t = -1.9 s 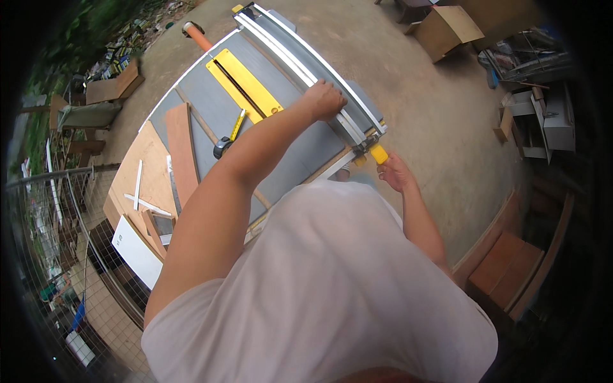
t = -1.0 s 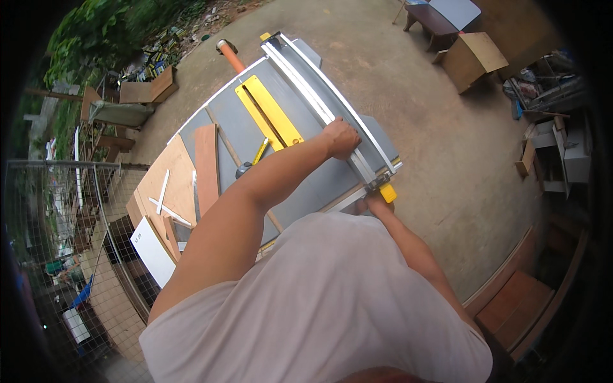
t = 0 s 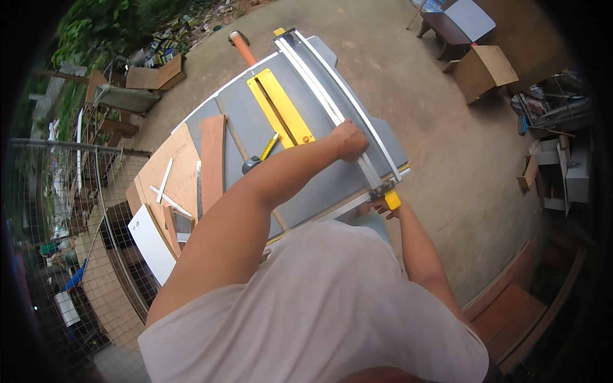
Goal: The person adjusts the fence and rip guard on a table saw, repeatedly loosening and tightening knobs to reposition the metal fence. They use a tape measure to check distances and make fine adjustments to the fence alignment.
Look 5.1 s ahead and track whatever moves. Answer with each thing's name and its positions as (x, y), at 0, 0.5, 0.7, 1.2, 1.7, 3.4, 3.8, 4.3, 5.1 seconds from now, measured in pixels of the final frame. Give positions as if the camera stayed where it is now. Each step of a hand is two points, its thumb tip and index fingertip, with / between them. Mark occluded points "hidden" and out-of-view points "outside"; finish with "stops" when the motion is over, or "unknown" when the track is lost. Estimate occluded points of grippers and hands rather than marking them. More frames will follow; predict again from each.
metal rip fence with yellow latches: (340, 105) (337, 105) (342, 103) (351, 108) (357, 111) (357, 111) (354, 113) (357, 110) (361, 105)
left hand: (350, 151)/(353, 152) (352, 150)/(355, 149) (359, 148)/(359, 148) (361, 144)/(363, 144) (354, 170)/(357, 158) (359, 238)/(357, 233) (359, 214)/(360, 210) (367, 215)/(365, 212) (368, 218)/(364, 213)
right hand: (373, 208)/(373, 205) (372, 196)/(379, 195) (368, 201)/(368, 200) (368, 203)/(375, 198) (376, 211)/(375, 205) (336, 26)/(334, 30) (278, 42)/(281, 53) (272, 39)/(276, 50) (278, 42)/(281, 48)

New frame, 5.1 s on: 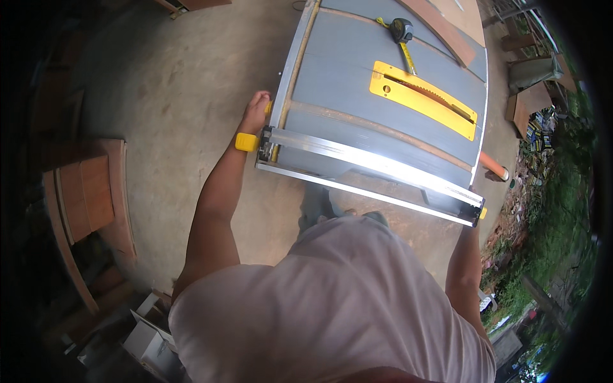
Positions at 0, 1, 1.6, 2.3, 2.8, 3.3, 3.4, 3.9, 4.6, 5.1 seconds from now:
metal rip fence with yellow latches: (375, 172) (359, 238) (358, 227) (347, 280) (340, 306) (343, 300) (345, 302) (367, 242) (373, 242) (373, 236)
left hand: (261, 96)/(269, 97) (256, 173)/(270, 167) (252, 151)/(269, 158) (250, 207)/(257, 210) (213, 246)/(236, 237) (229, 236)/(235, 226) (225, 232)/(231, 222) (235, 171)/(246, 169) (229, 173)/(245, 168) (231, 190)/(245, 179)
right hand: (478, 189)/(471, 186) (457, 219)/(454, 219) (455, 222)/(451, 217) (437, 260)/(433, 258) (452, 289)/(445, 270) (449, 279)/(448, 275) (453, 277)/(453, 274) (475, 232)/(473, 229) (467, 237)/(461, 230) (456, 238)/(451, 227)

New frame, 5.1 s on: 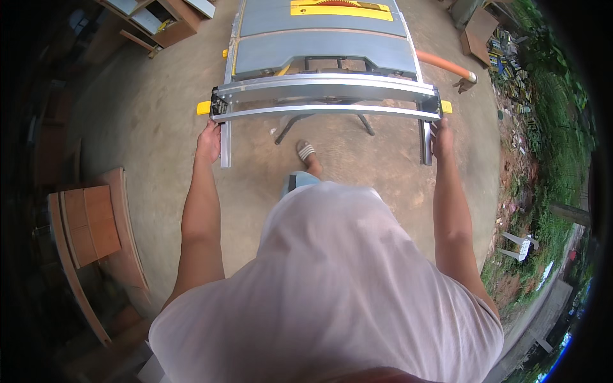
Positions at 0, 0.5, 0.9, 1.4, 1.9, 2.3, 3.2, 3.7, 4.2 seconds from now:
metal rip fence with yellow latches: (328, 93) (318, 98) (318, 98) (318, 98) (318, 98) (318, 98) (318, 98) (325, 114) (333, 120)
left hand: (205, 118)/(218, 115) (219, 133)/(227, 137) (217, 137)/(225, 142) (197, 254)/(199, 261) (155, 176)/(157, 179) (139, 152)/(142, 150) (196, 73)/(213, 62) (211, 120)/(223, 124) (215, 132)/(226, 130)
right hand: (437, 112)/(428, 108) (432, 135)/(421, 136) (445, 146)/(428, 143) (313, 232)/(320, 236) (193, 162)/(202, 168) (216, 127)/(226, 138) (284, 111)/(291, 123) (444, 110)/(449, 124) (445, 107)/(441, 133)

